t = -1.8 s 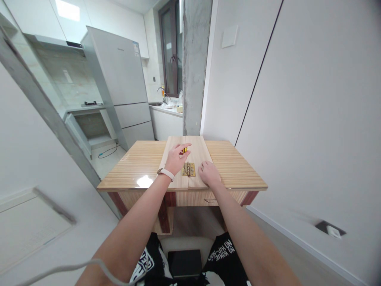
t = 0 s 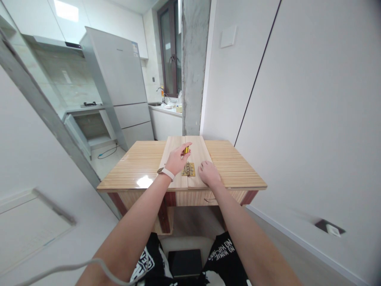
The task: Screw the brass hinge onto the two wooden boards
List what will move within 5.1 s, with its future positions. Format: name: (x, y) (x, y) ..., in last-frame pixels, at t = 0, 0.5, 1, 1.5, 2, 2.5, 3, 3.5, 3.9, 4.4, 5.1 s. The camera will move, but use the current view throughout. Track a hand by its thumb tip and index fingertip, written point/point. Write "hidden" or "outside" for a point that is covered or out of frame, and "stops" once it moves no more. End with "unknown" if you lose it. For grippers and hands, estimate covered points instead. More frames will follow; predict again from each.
yellow and black screwdriver: (186, 152) (186, 151) (185, 151) (184, 152) (183, 152) (182, 149) (182, 166) (177, 164) (175, 161) (179, 147) (188, 154)
left hand: (189, 153)/(193, 144) (188, 153)/(191, 141) (188, 152)/(190, 141) (188, 152)/(189, 144) (186, 153)/(184, 141) (186, 150)/(186, 147) (183, 169)/(183, 169) (178, 165)/(176, 166) (179, 163)/(175, 160) (184, 142)/(185, 141) (191, 148)/(190, 147)

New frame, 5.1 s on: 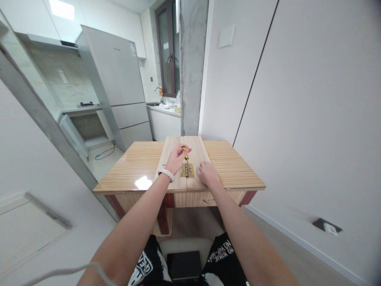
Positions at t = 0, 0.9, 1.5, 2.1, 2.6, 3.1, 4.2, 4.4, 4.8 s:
left hand: (189, 149)/(188, 148) (191, 149)/(190, 148) (191, 151)/(194, 148) (194, 152)/(196, 146) stops

